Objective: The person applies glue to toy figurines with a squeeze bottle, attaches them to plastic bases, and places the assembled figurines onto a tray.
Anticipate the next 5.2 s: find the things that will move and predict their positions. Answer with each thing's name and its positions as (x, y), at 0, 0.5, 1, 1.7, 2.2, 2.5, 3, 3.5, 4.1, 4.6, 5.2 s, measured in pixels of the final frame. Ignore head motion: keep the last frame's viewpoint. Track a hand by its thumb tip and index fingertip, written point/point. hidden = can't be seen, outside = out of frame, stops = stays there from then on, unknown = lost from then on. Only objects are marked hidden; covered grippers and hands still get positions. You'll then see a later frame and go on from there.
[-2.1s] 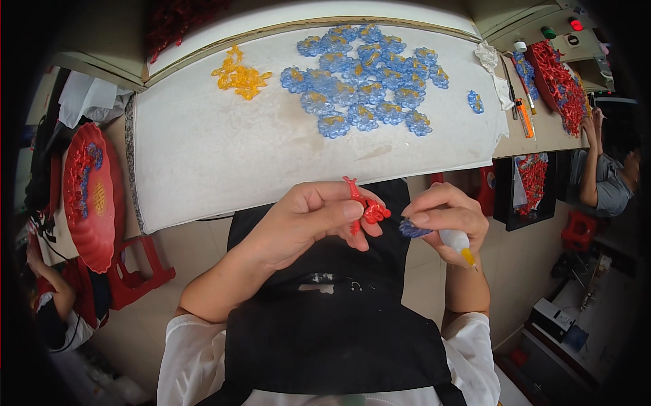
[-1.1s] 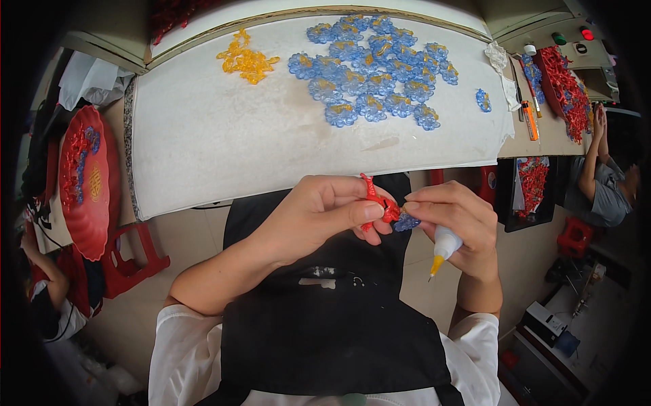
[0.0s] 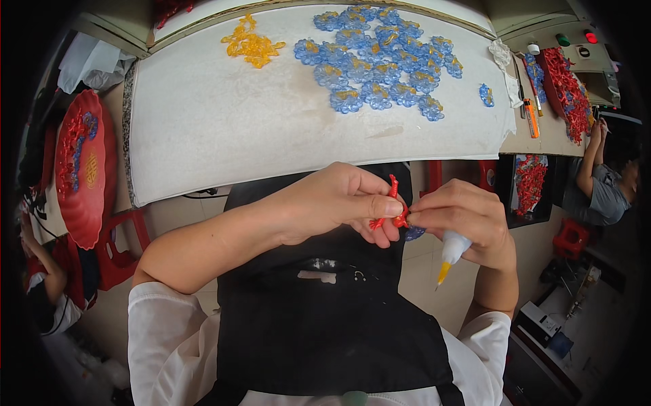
glue squeeze bottle with yellow nozzle: (454, 247) (446, 235) (442, 233) (458, 218) (453, 203) (448, 203) (442, 216) (433, 215) (429, 219) (441, 199) (463, 246)
red toy figurine: (395, 206) (387, 189) (385, 185) (189, 112) (75, 148) hidden hidden hidden hidden hidden hidden
translucent blue plastic base: (413, 231) (403, 222) (400, 216) (223, 104) (85, 152) hidden hidden hidden hidden hidden hidden
red toy figurine: hidden hidden hidden hidden hidden hidden hidden hidden hidden (293, 37) (367, 159)
left hand: (403, 204)/(401, 216) (391, 212)/(398, 194) (389, 209)/(397, 191) (198, 129)/(192, 92) (79, 156)/(70, 143) outside outside outside outside (292, 26)/(292, 25) (368, 174)/(373, 145)
right hand: (427, 234)/(423, 216) (412, 222)/(412, 207) (408, 217)/(408, 204) (423, 188)/(436, 174) (418, 187)/(430, 167) (412, 191)/(425, 169) (411, 205)/(423, 187) (403, 204)/(411, 187) (399, 213)/(408, 191) (428, 209)/(438, 174) (432, 271)/(484, 234)

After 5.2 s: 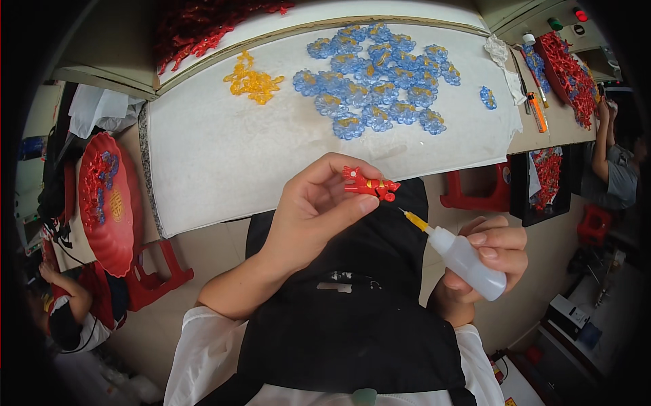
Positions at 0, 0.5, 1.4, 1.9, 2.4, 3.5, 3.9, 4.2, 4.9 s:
glue squeeze bottle with yellow nozzle: (464, 262) (455, 258) (452, 253) (479, 159) (450, 182) (465, 261) (463, 264) (460, 271) (455, 269)
red toy figurine: (370, 186) (374, 189) (377, 186) (351, 163) (343, 165) (392, 226) (393, 226) (395, 226) (400, 220)
translucent blue plastic base: (432, 122) (432, 122) (432, 122) (432, 122) (436, 153) (421, 247) (416, 250) (414, 256) (411, 254)
left hand: (372, 201)/(375, 172) (377, 204)/(376, 174) (371, 193)/(380, 174) (338, 163)/(350, 150) (334, 167)/(345, 151) (390, 234)/(400, 216) (393, 237)/(400, 219) (397, 238)/(402, 223) (402, 245)/(411, 213)
right hand: (435, 287)/(485, 249) (417, 281)/(466, 248) (412, 265)/(466, 244) (465, 151)/(477, 135) (439, 175)/(442, 155) (425, 246)/(431, 232) (425, 248)/(427, 231) (426, 254)/(424, 237) (425, 252)/(425, 238)

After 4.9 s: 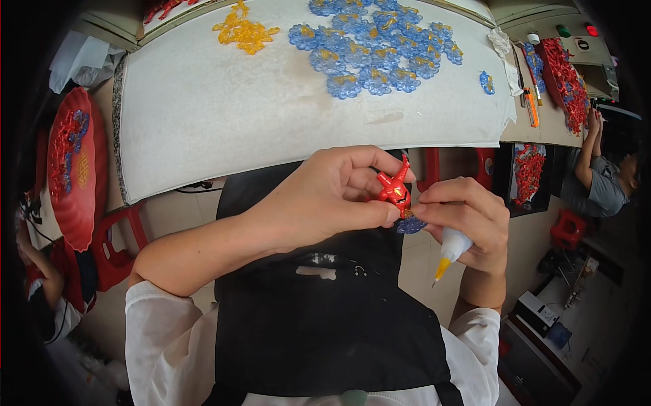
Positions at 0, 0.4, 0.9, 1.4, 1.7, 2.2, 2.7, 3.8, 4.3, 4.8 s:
glue squeeze bottle with yellow nozzle: (453, 245) (446, 237) (453, 220) (460, 190) (448, 196) (446, 219) (450, 184) (449, 247) (462, 251) (449, 245)
red toy figurine: (395, 188) (390, 183) (287, 136) (67, 160) hidden hidden hidden hidden hidden hidden
translucent blue plastic base: (410, 223) (401, 214) (289, 174) (79, 158) hidden hidden hidden hidden hidden hidden
red toy figurine: hidden hidden hidden hidden hidden hidden (327, 76) (368, 156) stops
left hand: (397, 215)/(406, 181) (391, 210)/(403, 179) (281, 166)/(287, 121) (73, 169)/(65, 158) (55, 169)/(40, 152) outside (319, 71)/(335, 54) (367, 170)/(369, 142) (362, 163)/(372, 147) (360, 155)/(371, 143)
right hand: (419, 226)/(423, 208) (414, 220)/(415, 203) (420, 187)/(426, 173) (431, 171)/(440, 154) (414, 175)/(425, 158) (413, 202)/(427, 186) (436, 195)/(452, 162) (404, 266)/(464, 241) (425, 282)/(478, 245) (410, 265)/(464, 237)

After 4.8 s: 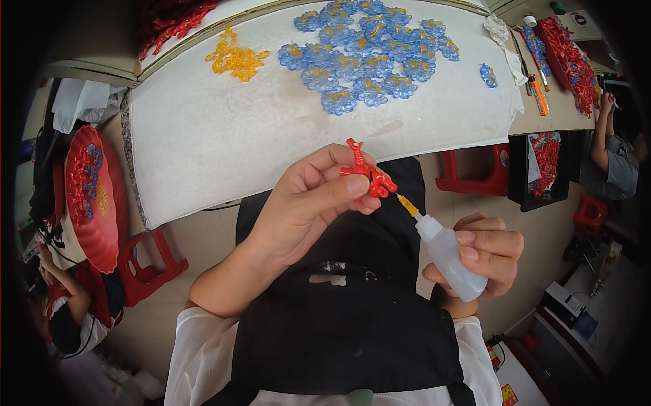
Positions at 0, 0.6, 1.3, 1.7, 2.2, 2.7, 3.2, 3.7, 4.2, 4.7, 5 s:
glue squeeze bottle with yellow nozzle: (450, 258) (465, 65) (470, 204) (461, 231) (456, 236) (454, 242) (444, 251) (429, 241) (417, 230) (429, 185) (428, 190)
red toy figurine: (369, 175) (313, 149) (370, 176) (379, 191) (380, 190) (384, 190) (391, 195) (379, 183) (362, 175) (73, 200) (87, 206)
translucent blue plastic base: (448, 48) (451, 51) (442, 187) (414, 220) (407, 220) (405, 225) (401, 235) (388, 219) (369, 210) (88, 182) (99, 201)
left hand: (356, 175)/(368, 160) (297, 150)/(311, 134) (356, 174)/(369, 162) (373, 196)/(378, 184) (378, 199)/(379, 180) (386, 200)/(386, 186) (395, 205)/(394, 192) (384, 206)/(387, 182) (374, 196)/(378, 172) (87, 206)/(73, 194) (92, 213)/(83, 206)
right hand: (413, 279)/(465, 250) (462, 70)/(462, 50) (438, 186)/(447, 163) (415, 220)/(424, 202) (413, 216)/(419, 201) (414, 224)/(413, 208) (417, 230)/(414, 216) (411, 217)/(407, 202) (398, 206)/(393, 192) (390, 161)/(393, 146) (391, 168)/(396, 154)

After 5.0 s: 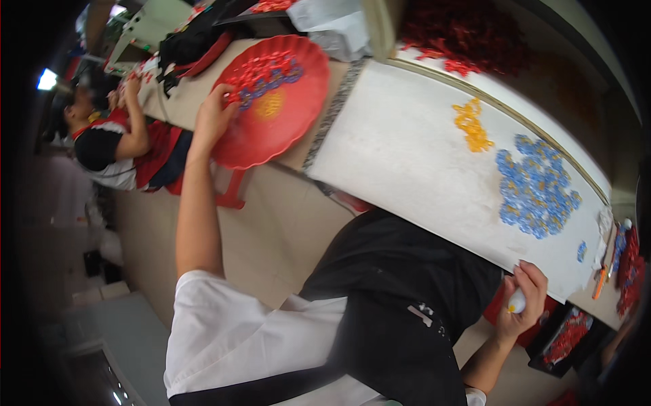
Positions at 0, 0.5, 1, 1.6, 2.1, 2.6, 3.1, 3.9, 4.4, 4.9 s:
glue squeeze bottle with yellow nozzle: (517, 300) (508, 312) (514, 315) (534, 346) (512, 347) (517, 349) (512, 338) (530, 270) (516, 296) (520, 329)
red toy figurine: hidden hidden (447, 67) (502, 252) (503, 268) (503, 267) (500, 264) (475, 222) (487, 240) (495, 269)
translucent blue plastic base: (539, 229) (539, 229) (539, 229) (539, 229) (539, 229) (539, 229) (539, 229) (534, 245) (523, 275) (516, 304)
left hand: (231, 106)/(228, 93) (405, 86)/(412, 69) (451, 80)/(454, 67) (498, 262)/(508, 242) (495, 278)/(509, 261) (499, 272)/(508, 257) (497, 263)/(504, 257) (470, 219)/(479, 212) (484, 237)/(491, 232) (491, 268)/(499, 263)
right hand: (505, 274)/(516, 268) (498, 286)/(511, 280) (500, 301)/(522, 289) (509, 345)/(544, 345) (479, 344)/(521, 348) (486, 354)/(524, 349) (486, 337)/(522, 337) (524, 268)/(534, 249) (517, 284)/(526, 271) (503, 308)/(517, 301)

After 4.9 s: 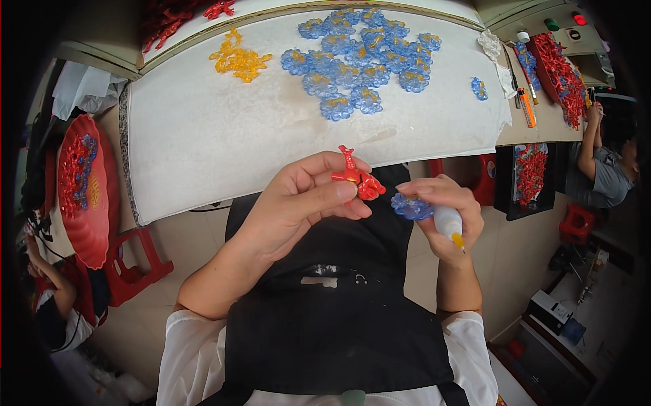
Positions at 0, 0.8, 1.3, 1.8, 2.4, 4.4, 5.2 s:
glue squeeze bottle with yellow nozzle: (449, 223) (438, 239) (441, 248) (437, 251) (436, 247) (448, 213) (480, 232)
red toy figurine: (358, 179) (366, 197) (371, 199) (374, 197) (379, 187) hidden hidden
translucent blue plastic base: (411, 206) (389, 219) (389, 227) (385, 229) (386, 225) hidden hidden
left hand: (348, 183)/(363, 167) (363, 207)/(372, 192) (367, 208)/(376, 195) (373, 204)/(380, 192) (382, 212)/(388, 183) (242, 13)/(237, 7) (348, 170)/(360, 140)
right hand: (408, 212)/(419, 195) (396, 221)/(401, 205) (400, 227)/(403, 212) (402, 232)/(402, 213) (407, 222)/(406, 204) (422, 193)/(428, 179) (456, 251)/(490, 214)

